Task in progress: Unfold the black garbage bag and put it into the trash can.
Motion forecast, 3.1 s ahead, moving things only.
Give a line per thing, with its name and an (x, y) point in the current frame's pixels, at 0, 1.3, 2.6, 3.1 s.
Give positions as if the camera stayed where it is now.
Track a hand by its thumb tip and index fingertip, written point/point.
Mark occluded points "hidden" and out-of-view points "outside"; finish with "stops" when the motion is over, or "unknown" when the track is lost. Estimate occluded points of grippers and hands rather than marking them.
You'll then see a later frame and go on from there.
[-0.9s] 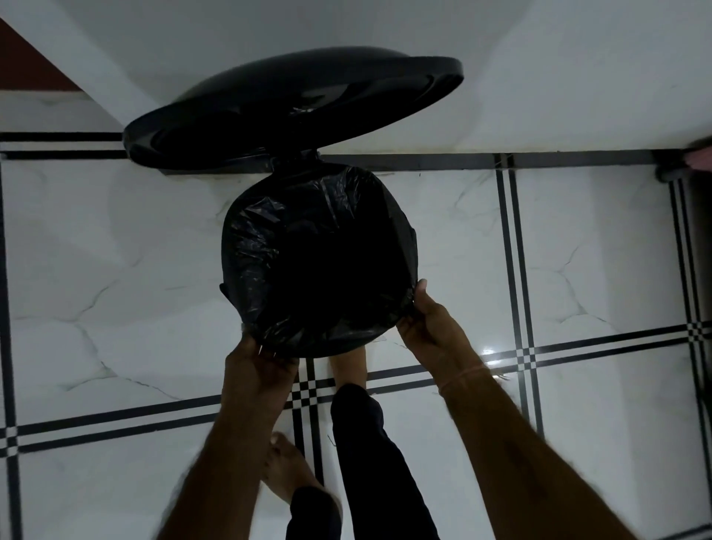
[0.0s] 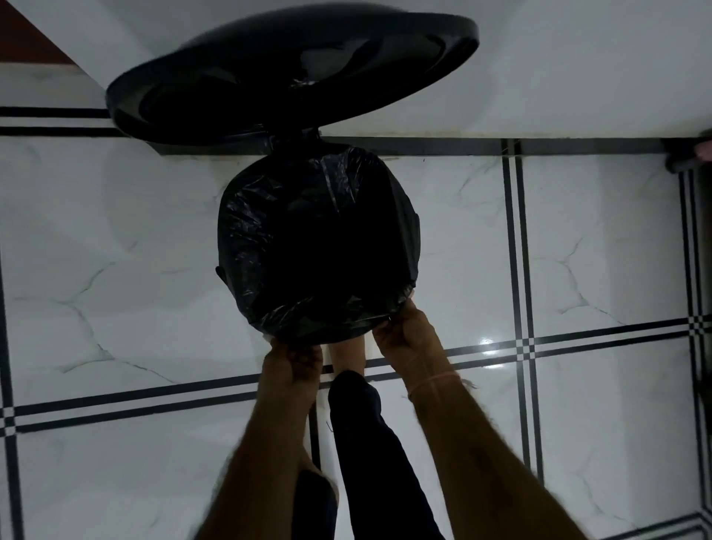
round black trash can lid: (293, 73) (293, 73) (293, 73) (320, 248)
left hand: (294, 328)/(299, 324) (258, 187)/(246, 193) (54, 118)/(102, 134) (299, 293)/(221, 257)
right hand: (396, 292)/(382, 292) (366, 150)/(369, 165) (541, 20)/(494, 28) (378, 261)/(408, 218)

